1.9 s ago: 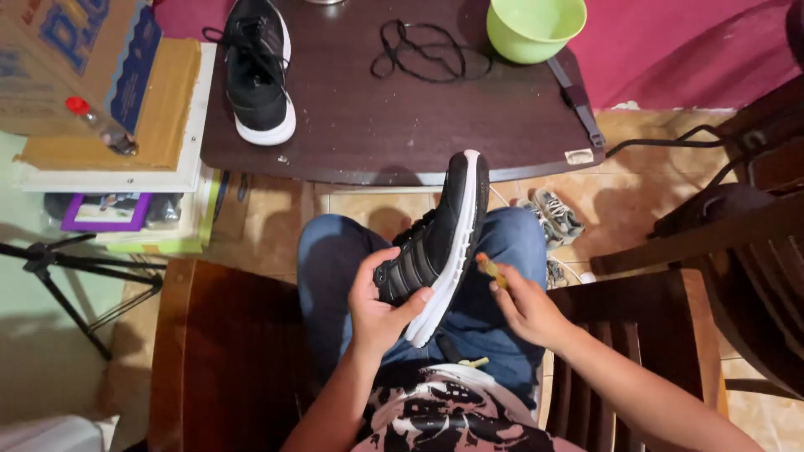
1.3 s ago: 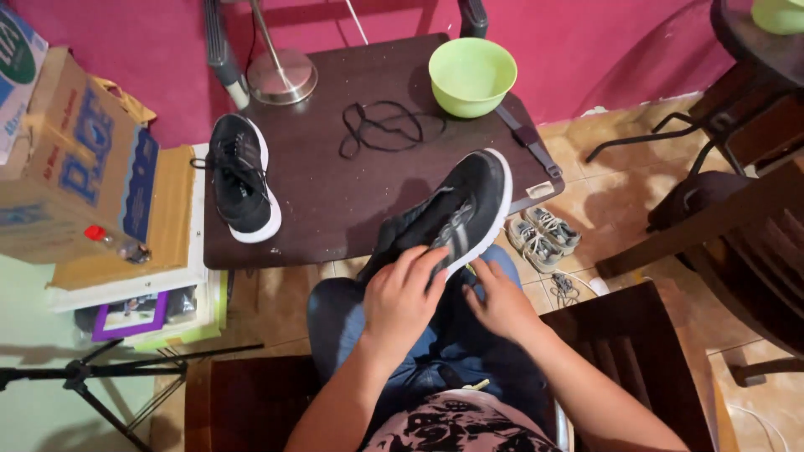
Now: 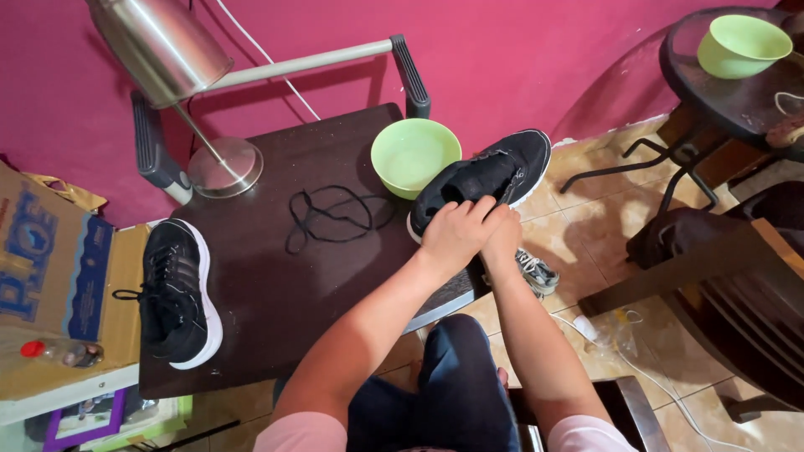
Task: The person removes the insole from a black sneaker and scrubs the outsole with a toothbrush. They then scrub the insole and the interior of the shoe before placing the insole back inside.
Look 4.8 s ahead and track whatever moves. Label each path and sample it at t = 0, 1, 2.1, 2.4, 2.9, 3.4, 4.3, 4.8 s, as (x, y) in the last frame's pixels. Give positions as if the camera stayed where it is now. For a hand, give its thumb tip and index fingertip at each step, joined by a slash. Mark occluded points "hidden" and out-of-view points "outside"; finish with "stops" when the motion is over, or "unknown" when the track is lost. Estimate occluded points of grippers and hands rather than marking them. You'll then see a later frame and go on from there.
black sneaker without laces: (484, 180) (455, 185) (468, 161) (447, 164) (435, 213) (387, 278) (285, 428) (302, 443)
yellow toothbrush: hidden (515, 223) (422, 180) (387, 164) (390, 177) (390, 211) (392, 275) (437, 177)
left hand: (492, 212)/(504, 205) (463, 220)/(477, 213) (512, 178)/(518, 175) (486, 187)/(494, 179) (466, 240)/(478, 232) (397, 306)/(413, 292) outside outside
right hand: (487, 211)/(493, 214) (506, 235)/(517, 223) (491, 254)/(496, 229) (516, 300)/(523, 276) (400, 184)/(411, 157) (412, 223)/(422, 202) (416, 314)/(408, 276) (449, 199)/(449, 180)

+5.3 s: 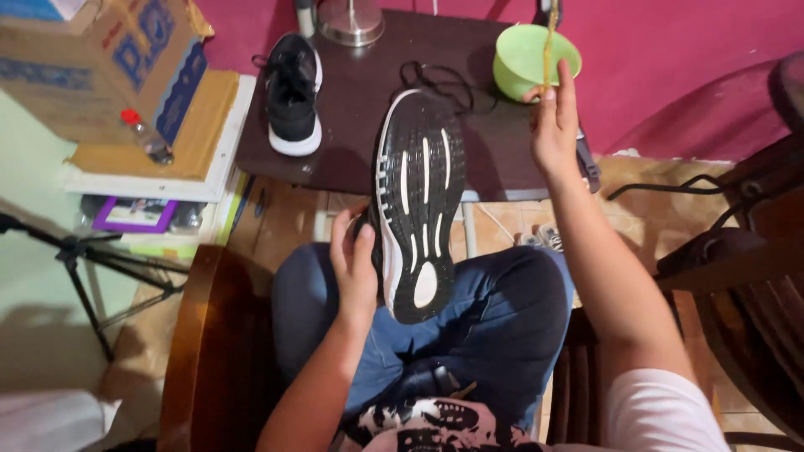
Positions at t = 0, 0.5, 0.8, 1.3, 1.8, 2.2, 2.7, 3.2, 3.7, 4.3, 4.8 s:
black sneaker without laces: (418, 201) (401, 233) (411, 278) (415, 271) (424, 245) (431, 241) (413, 240) (412, 236) (417, 243) stops
yellow toothbrush: (549, 53) (503, 204) (536, 263) (494, 278) (492, 316) (492, 303) (469, 301) (470, 288) (471, 279) (463, 281) (456, 299)
left hand: (366, 228)/(365, 211) (355, 266)/(366, 245) (379, 298)/(390, 276) (386, 289)/(391, 276) (389, 265)/(387, 250) (442, 331)/(395, 280) (427, 304)/(375, 278) (424, 294)/(371, 262) (419, 299)/(371, 269) stops
right hand: (550, 90)/(567, 61) (522, 255)/(504, 259) (512, 298)/(497, 308) (463, 284)/(443, 282) (425, 338)/(463, 314) (417, 315)/(462, 301) (439, 314)/(451, 316) (468, 306)/(456, 306) (486, 294)/(481, 282) (483, 285)/(486, 284) (473, 299)/(475, 298)

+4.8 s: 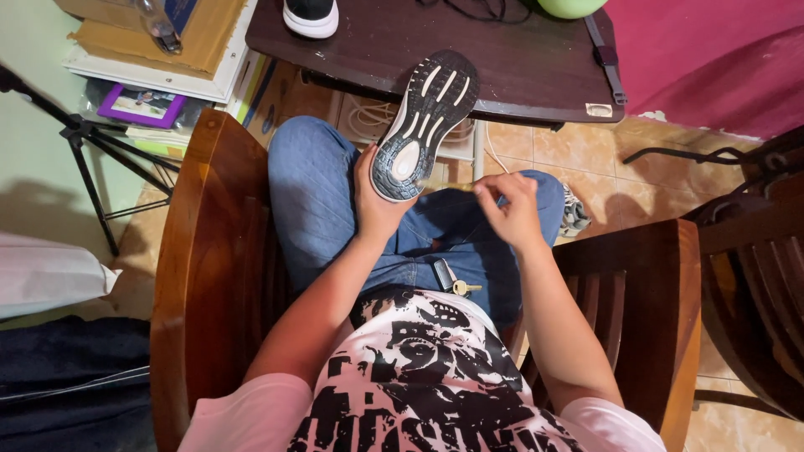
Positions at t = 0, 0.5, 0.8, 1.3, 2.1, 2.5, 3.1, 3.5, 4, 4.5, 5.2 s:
yellow toothbrush: (457, 187) (463, 177) (461, 180) (468, 172) (443, 194) (444, 169) (424, 186) (442, 163) (431, 183) (440, 186) (453, 181)
right hand: (473, 188)/(476, 188) (480, 182)/(482, 181) (476, 185)/(478, 184) (490, 180)/(494, 179) (459, 197)/(461, 196) (459, 179)/(459, 181) (441, 185)/(445, 185) (451, 173)/(455, 173) (449, 188)/(456, 185) (460, 182)/(466, 178) (473, 185)/(477, 183)

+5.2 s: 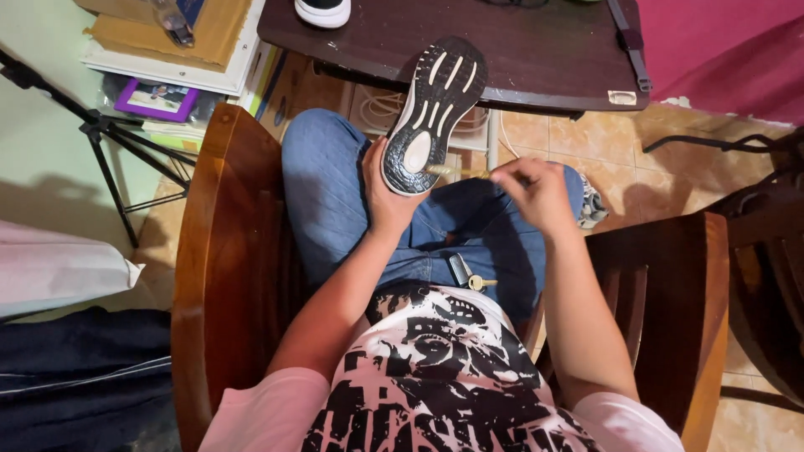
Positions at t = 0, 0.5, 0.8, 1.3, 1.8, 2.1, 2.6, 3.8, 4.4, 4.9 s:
yellow toothbrush: (467, 173) (458, 188) (467, 179) (437, 181) (447, 171) (460, 191) (470, 176) (461, 161) (456, 178) (460, 186)
right hand: (488, 177)/(492, 175) (472, 192)/(474, 188) (479, 182)/(482, 182) (457, 181)/(462, 178) (461, 174)/(466, 174) (476, 194)/(480, 192) (483, 180)/(487, 179) (478, 166)/(482, 166) (478, 193)/(482, 193) (479, 197)/(482, 195)

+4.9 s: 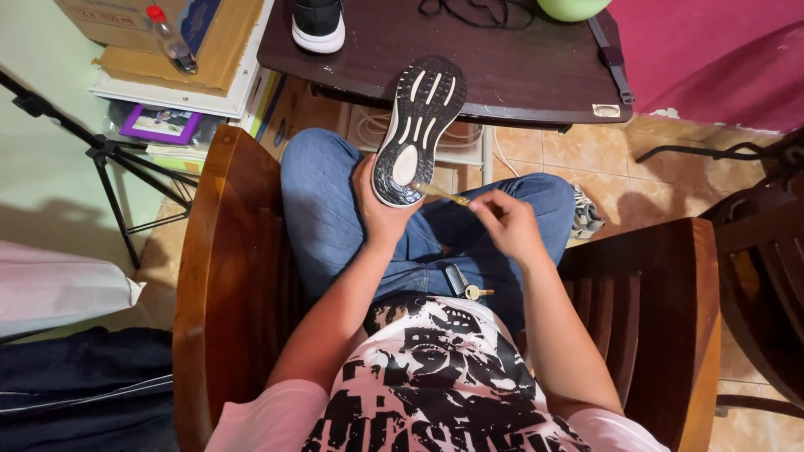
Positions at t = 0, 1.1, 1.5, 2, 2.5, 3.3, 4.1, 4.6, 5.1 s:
black sneaker without laces: (417, 132) (419, 132) (421, 131) (421, 133) (420, 131) (422, 115) (424, 39) (416, 54) (416, 54)
yellow toothbrush: (452, 197) (471, 144) (453, 161) (450, 139) (475, 131) (499, 160) (512, 167) (507, 167) (504, 162)
left hand: (422, 189)/(374, 157) (423, 192)/(376, 157) (422, 193)/(377, 158) (423, 193)/(378, 158) (421, 194)/(377, 158) (428, 173)/(380, 130) (438, 85)/(445, 82) (363, 137)/(350, 87) (393, 202)/(390, 186)
right hand: (471, 207)/(474, 206) (492, 158)/(496, 158) (471, 166)/(472, 165) (461, 154)/(465, 153) (490, 148)/(492, 147) (510, 175)/(507, 176) (527, 183)/(522, 184) (519, 185)/(518, 183) (512, 189)/(514, 175)

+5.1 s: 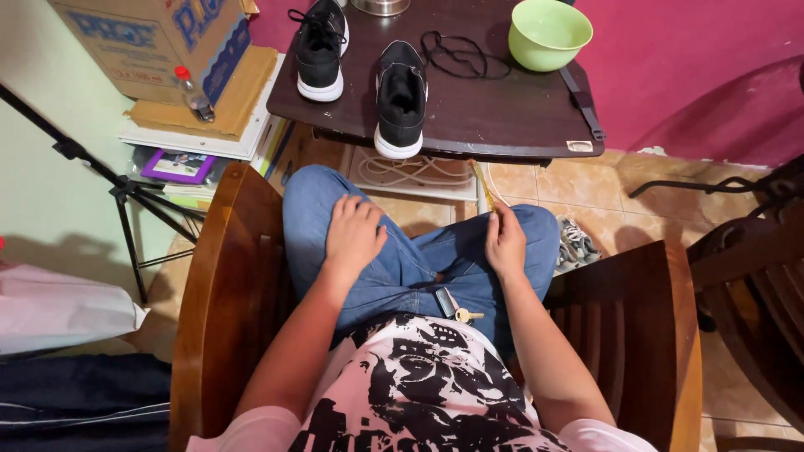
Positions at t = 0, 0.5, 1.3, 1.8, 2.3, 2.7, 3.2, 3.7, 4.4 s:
black sneaker without laces: (401, 99) (401, 99) (401, 92) (402, 85) (401, 79) (407, 67) (395, 72) stops
yellow toothbrush: (485, 190) (479, 191) (486, 160) (463, 131) (467, 98) (461, 101) (461, 103) (457, 95) (455, 92)
left hand: (384, 228)/(381, 214) (396, 228)/(394, 221) (408, 95)/(408, 92) (392, 118)/(395, 101) (409, 81)/(412, 88) (403, 105)/(404, 115) (411, 120)/(394, 97) (403, 115)/(386, 95) (393, 108)/(381, 80)
right hand: (493, 214)/(494, 201) (490, 215)/(489, 205) (461, 183)/(464, 193) (407, 152)/(432, 148) (435, 103)/(426, 131) (413, 116)/(430, 127) (407, 121)/(431, 130) (405, 118)/(429, 126) (409, 112)/(429, 122)

